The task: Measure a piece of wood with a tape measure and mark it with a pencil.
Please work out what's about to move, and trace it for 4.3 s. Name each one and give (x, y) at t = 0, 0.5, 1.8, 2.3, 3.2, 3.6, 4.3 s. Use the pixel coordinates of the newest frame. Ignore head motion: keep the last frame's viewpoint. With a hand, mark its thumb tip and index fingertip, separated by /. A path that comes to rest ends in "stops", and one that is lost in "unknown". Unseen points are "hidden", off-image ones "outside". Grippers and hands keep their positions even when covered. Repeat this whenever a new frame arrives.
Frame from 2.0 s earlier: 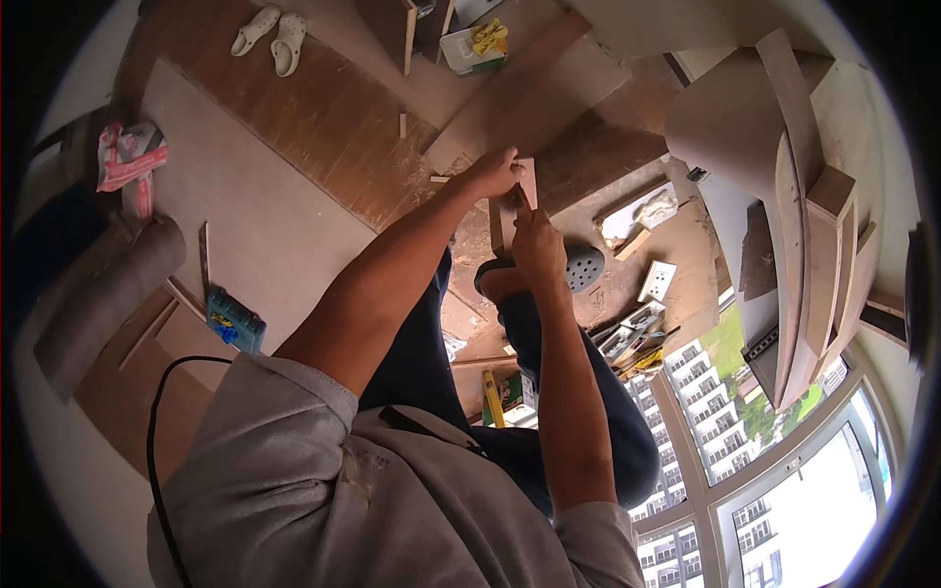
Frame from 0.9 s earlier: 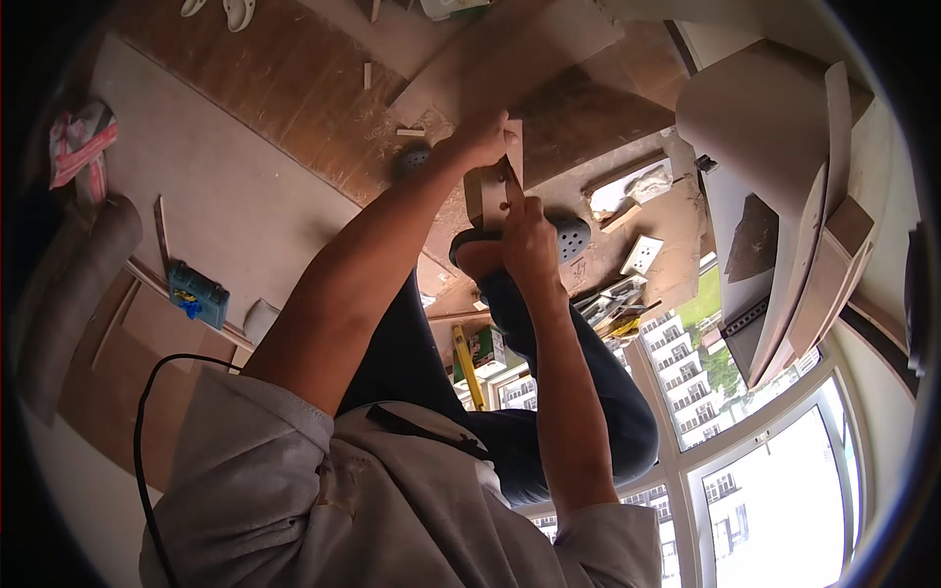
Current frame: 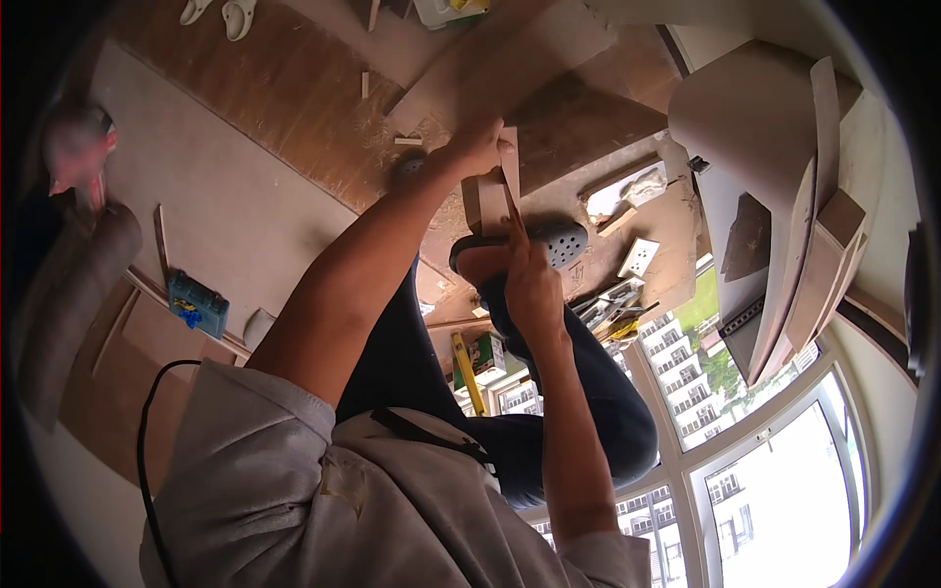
hand saw with wooden handle: (513, 210) (514, 201) (513, 251) (520, 260) (512, 253) (506, 220) (511, 215)
right hand: (516, 252)/(521, 254) (513, 240)/(521, 243) (517, 287)/(521, 288) (526, 302)/(528, 303) (518, 287)/(517, 281) (512, 255)/(518, 259) (515, 256)/(520, 255)

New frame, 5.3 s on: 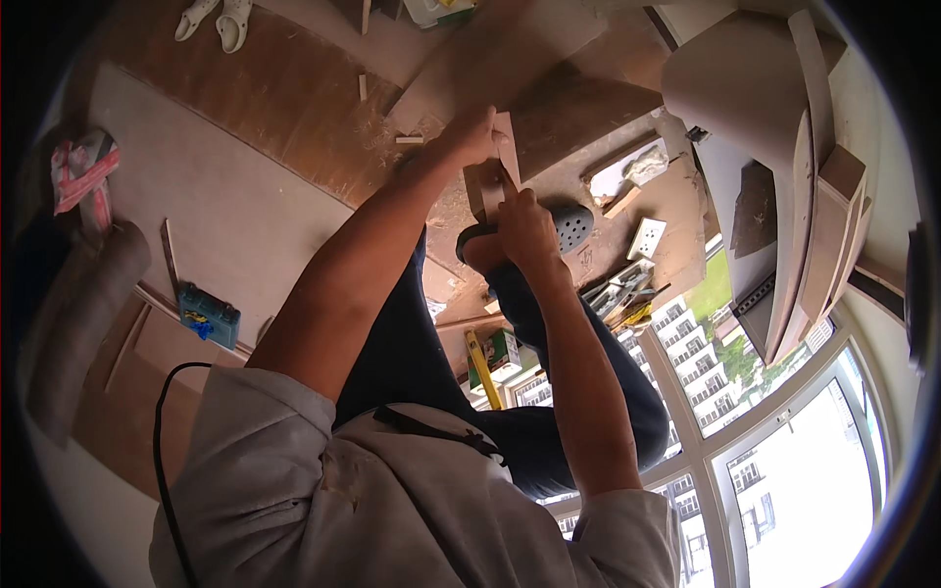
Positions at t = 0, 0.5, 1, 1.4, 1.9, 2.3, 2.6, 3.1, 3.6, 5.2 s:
small rectangular wooden board: (491, 168) (491, 166) (491, 170) (492, 166) (493, 169) (484, 170) (472, 173) (475, 172) (475, 171) (485, 356)
hand saw with wooden handle: (509, 181) (506, 175) (506, 179) (510, 189) (510, 180) (514, 234) (507, 234) (514, 246) (516, 246) (487, 381)
left hand: (504, 139)/(489, 119) (505, 139)/(490, 117) (505, 140)/(489, 118) (504, 138)/(488, 117) (505, 140)/(489, 121) (488, 138)/(471, 118) (478, 137)/(462, 122) (474, 136)/(458, 121) (482, 138)/(465, 122) (368, 226)/(361, 205)
right hand: (505, 213)/(513, 211) (506, 205)/(512, 208) (505, 200)/(511, 199) (509, 227)/(517, 230) (508, 209)/(514, 212) (518, 272)/(531, 274) (516, 265)/(521, 265) (520, 285)/(527, 284) (527, 281)/(531, 284) (488, 400)/(490, 398)

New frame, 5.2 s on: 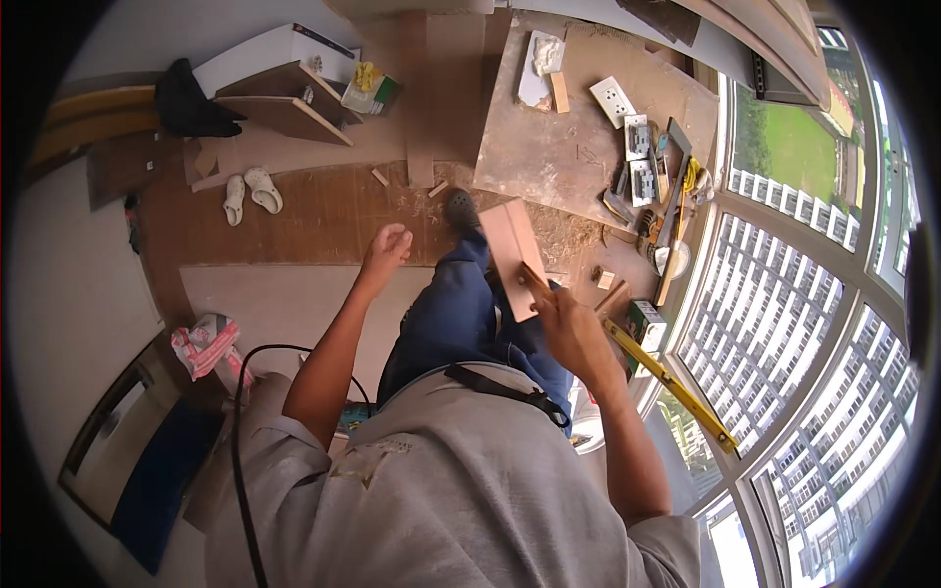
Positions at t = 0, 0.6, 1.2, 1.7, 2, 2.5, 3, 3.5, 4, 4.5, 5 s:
small rectangular wooden board: (516, 259) (596, 382) (523, 366) (488, 371) (490, 363) (523, 274) (525, 232) (367, 268) (327, 250) (460, 280) (565, 223)
hand saw with wooden handle: (535, 282) (594, 397) (510, 381) (479, 385) (482, 374) (507, 282) (505, 236) (348, 269) (310, 249) (435, 281) (551, 233)
left hand: (402, 229)/(398, 224) (250, 101)/(236, 98) (366, 148)/(360, 132) (346, 189)/(340, 174) (313, 180)/(307, 163) (482, 178)/(513, 163) (448, 159)/(475, 155) (471, 162)/(487, 173) (490, 172)/(499, 176) (499, 209)/(526, 215) (531, 206)/(588, 218)
right hand: (543, 298)/(556, 303) (595, 386)/(588, 399) (526, 388)/(509, 385) (491, 374)/(477, 378) (494, 372)/(477, 375) (510, 289)/(493, 281) (502, 242)/(484, 233) (345, 269)/(337, 260) (309, 251)/(304, 239) (427, 284)/(418, 274) (550, 232)/(536, 231)

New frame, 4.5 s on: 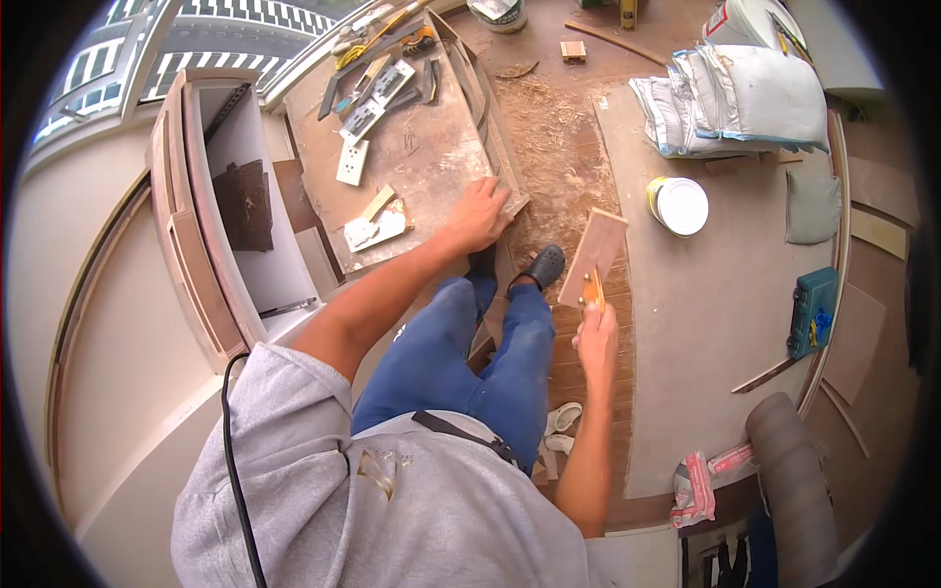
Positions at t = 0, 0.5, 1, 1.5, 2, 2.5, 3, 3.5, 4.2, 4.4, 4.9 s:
small rectangular wooden board: (593, 259) (486, 159) (495, 153) (501, 148) (498, 155) stops
hand saw with wooden handle: (595, 290) (500, 173) (500, 165) (504, 164) (502, 179) (507, 234) (509, 216) (507, 214) (512, 198) (503, 176) (503, 180)
left hand: (507, 228)/(506, 195) (488, 198)/(471, 136) (497, 174)/(482, 116) (507, 175)/(485, 115) (497, 178)/(484, 118) stops
right hand: (595, 302)/(591, 308) (495, 178)/(508, 187) (496, 170)/(506, 180) (506, 188)/(517, 191) (502, 194)/(514, 194) (507, 265)/(521, 263) (510, 239)/(525, 243) (507, 238)/(523, 241) (513, 229)/(528, 232) (504, 197)/(519, 204) (506, 208)/(522, 213)

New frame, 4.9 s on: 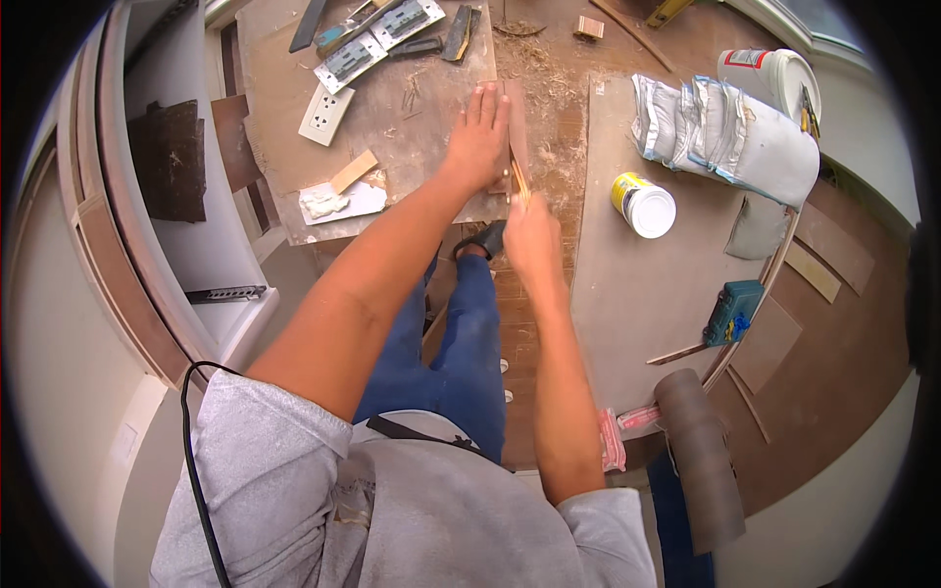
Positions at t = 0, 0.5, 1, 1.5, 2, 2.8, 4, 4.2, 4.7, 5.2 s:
hand saw with wooden handle: (519, 176) (519, 181) (518, 187) (518, 195) (522, 203) (532, 175) (520, 226) (530, 223) stops
right hand: (520, 212)/(531, 216) (523, 209)/(531, 217) (521, 215)/(528, 221) (521, 225)/(530, 229) (522, 231)/(529, 236) (526, 205)/(534, 212) (526, 257)/(533, 262) (531, 260)/(538, 266) (531, 261)/(537, 265) (530, 251)/(538, 257)

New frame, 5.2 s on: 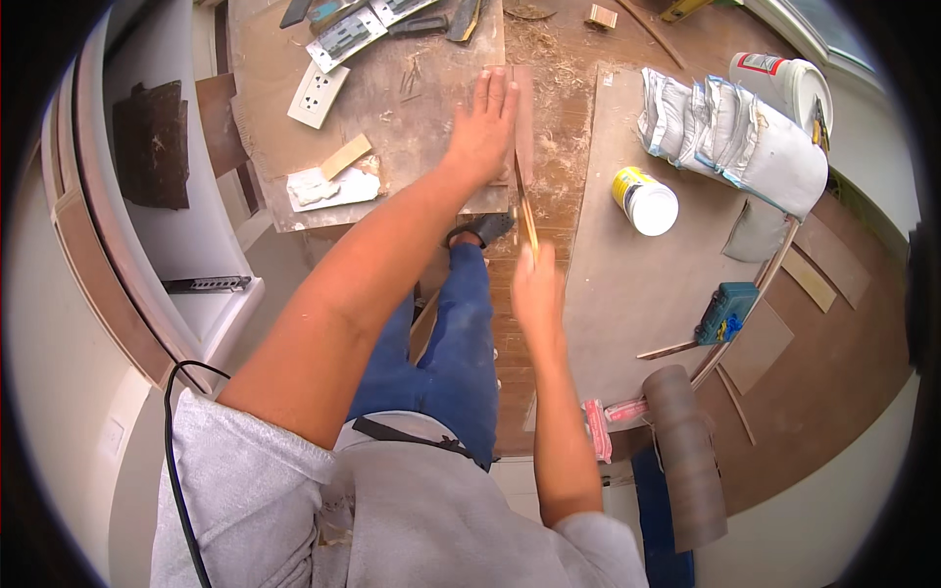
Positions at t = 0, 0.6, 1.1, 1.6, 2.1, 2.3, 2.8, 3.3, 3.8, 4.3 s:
hand saw with wooden handle: (528, 213) (522, 170) (524, 171) (523, 177) (520, 171) (524, 273) (525, 266) (523, 274) stops
right hand: (527, 249)/(534, 255) (523, 192)/(530, 200) (524, 192)/(530, 200) (522, 201)/(529, 208) (520, 188)/(525, 197) (523, 303)/(528, 303) stops

